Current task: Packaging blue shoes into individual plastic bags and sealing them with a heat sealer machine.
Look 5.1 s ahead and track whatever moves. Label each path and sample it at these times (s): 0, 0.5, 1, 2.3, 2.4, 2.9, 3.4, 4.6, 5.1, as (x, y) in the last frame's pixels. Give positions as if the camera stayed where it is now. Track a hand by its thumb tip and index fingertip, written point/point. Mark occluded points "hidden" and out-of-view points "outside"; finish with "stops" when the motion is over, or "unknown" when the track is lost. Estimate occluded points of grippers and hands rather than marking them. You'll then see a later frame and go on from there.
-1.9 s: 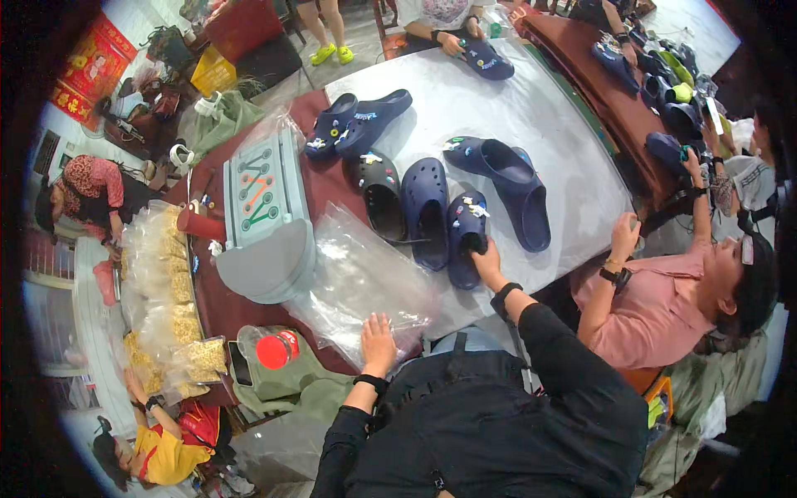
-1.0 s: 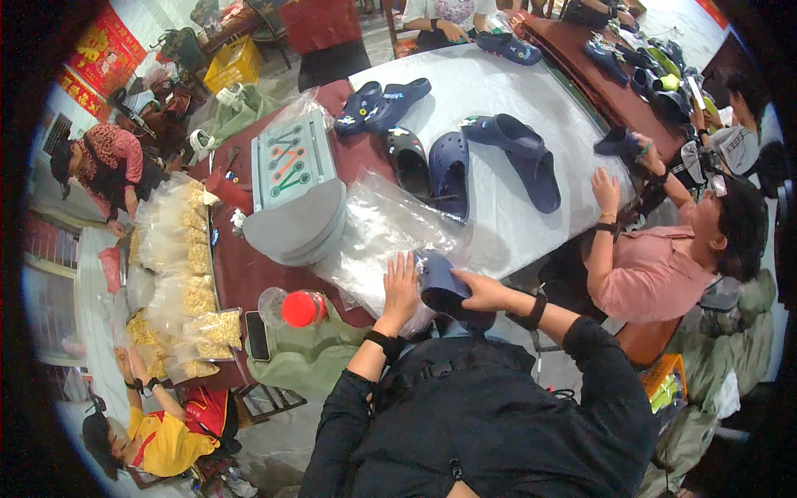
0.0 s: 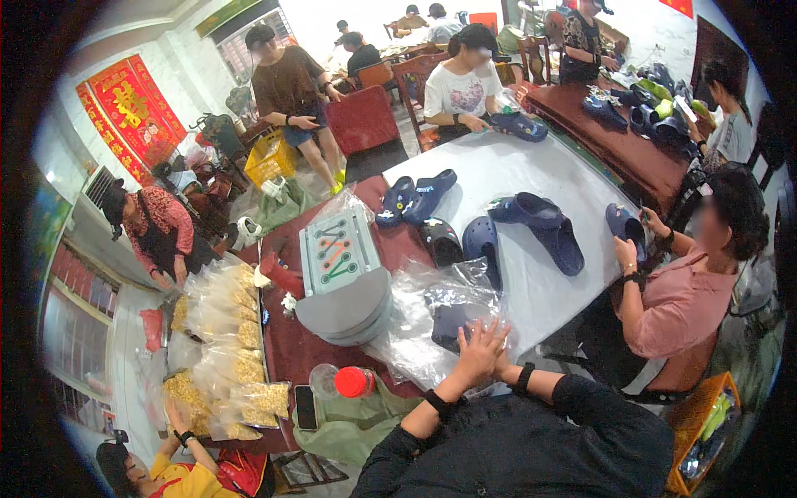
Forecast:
navy clog with white charms: (453, 326) (428, 313) (425, 313) (425, 313) (425, 313) (425, 313) (431, 325) (436, 386) hidden
navy clog with small charms: (523, 209) (523, 209) (523, 209) (550, 348) (538, 368) (491, 359) (453, 305) (426, 365) hidden
clear plastic bag: (438, 321) (435, 320) (446, 312) (442, 322) (444, 321) (444, 323) (445, 317) (438, 371) (383, 446)
green woven sack: (352, 421) (352, 421) (352, 421) (352, 421) (352, 421) (352, 421) (352, 421) (366, 442) (355, 448)
left hand: (500, 348)/(507, 325) (471, 339)/(467, 318) (469, 345)/(470, 324) (466, 352)/(466, 333) (468, 352)/(468, 332) (472, 351)/(476, 331) (476, 337)/(478, 315) (392, 440)/(391, 430) (366, 497)/(368, 488)
right hand: (461, 363)/(461, 348) (450, 362)/(446, 347) (468, 373)/(463, 363) (593, 350)/(595, 348) (575, 376)/(578, 373) (496, 371)/(501, 371) (474, 338)/(474, 324) (474, 339)/(464, 339) (369, 459)/(369, 458)

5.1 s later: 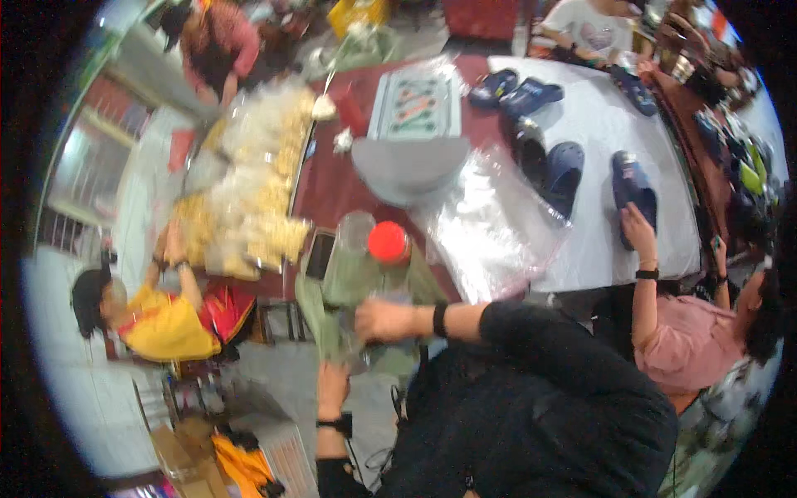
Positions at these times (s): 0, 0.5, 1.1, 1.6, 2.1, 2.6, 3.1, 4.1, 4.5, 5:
green woven sack: (355, 317) (361, 314) (365, 295) stops
navy clog with blue lettering charm: (635, 197) (635, 197) (635, 197) (635, 197) (624, 200) (597, 187) (581, 221) (603, 208) (599, 246) (572, 299)
navy clog with white and pink charms: (690, 223) (690, 223) (690, 223) (690, 223) (603, 203) (579, 195) (611, 211) (623, 218) stops
left hand: (344, 376)/(350, 366) (323, 365)/(324, 358) (447, 297)/(463, 286) (489, 285)/(496, 279) (487, 299)/(490, 282) (496, 287)/(501, 267) (496, 289)/(496, 268) (485, 257)/(483, 252) (499, 258)/(496, 255) (493, 230)/(496, 235)
right hand: (371, 336)/(371, 335) (416, 342)/(411, 330) (473, 294)/(467, 290) (557, 256)/(557, 249) (607, 218)/(617, 214) (587, 225)/(591, 219) (630, 234)/(631, 230) (600, 226)/(608, 211) (618, 281)/(614, 249) (588, 327)/(585, 298)

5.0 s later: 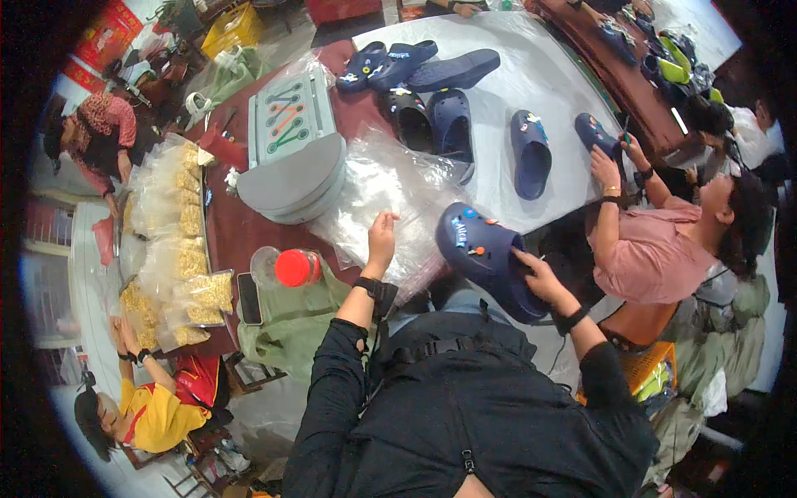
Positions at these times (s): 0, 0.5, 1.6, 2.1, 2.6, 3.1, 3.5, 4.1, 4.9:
navy clog with blue lettering charm: (492, 259) (477, 272) (509, 260) (483, 268) (456, 254) (436, 252) (417, 225) (403, 205) (401, 165)
clear plastic bag: (401, 205) (402, 208) (395, 210) (394, 207) (400, 207) (403, 204) (407, 203) (390, 197) (390, 159)
left hand: (390, 215)/(397, 218) (394, 219)/(394, 210) (398, 242)/(406, 226) (404, 237)/(401, 235) (411, 235)/(406, 225) (417, 234)/(397, 212) (425, 235)/(411, 213) (462, 253)/(469, 220) (450, 230)/(466, 202)
right hand: (526, 276)/(512, 249) (513, 278)/(493, 259) (557, 278)/(535, 257) (515, 276)/(497, 254) (489, 268)/(467, 257) (469, 282)/(442, 272) (452, 269)/(438, 264) (413, 251)/(411, 224) (415, 224)/(412, 199)

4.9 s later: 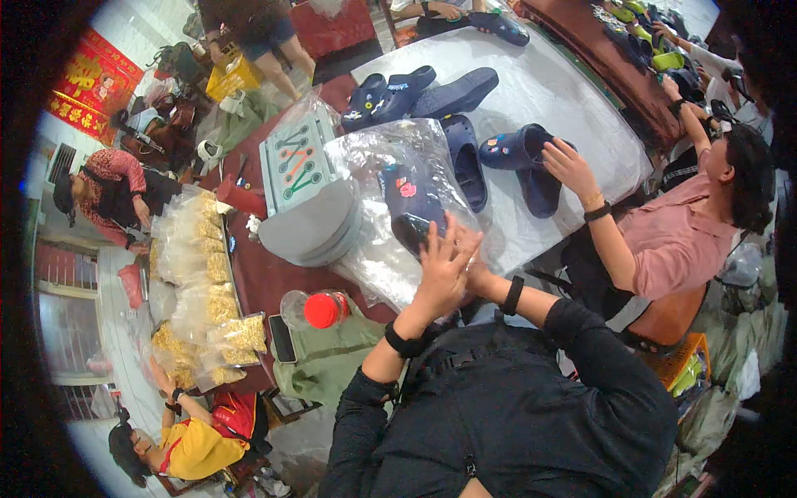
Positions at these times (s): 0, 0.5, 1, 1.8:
navy clog with blue lettering charm: (415, 209) (425, 226) (409, 248) (398, 262)
clear plastic bag: (405, 199) (425, 221) (416, 235) (424, 237)
left hand: (470, 264)/(482, 236) (477, 272)/(478, 239) (449, 258)/(442, 239) (401, 257)/(414, 254)
right hand: (436, 260)/(431, 236) (441, 268)/(435, 244) (438, 292)/(440, 258) (523, 189)/(521, 163)

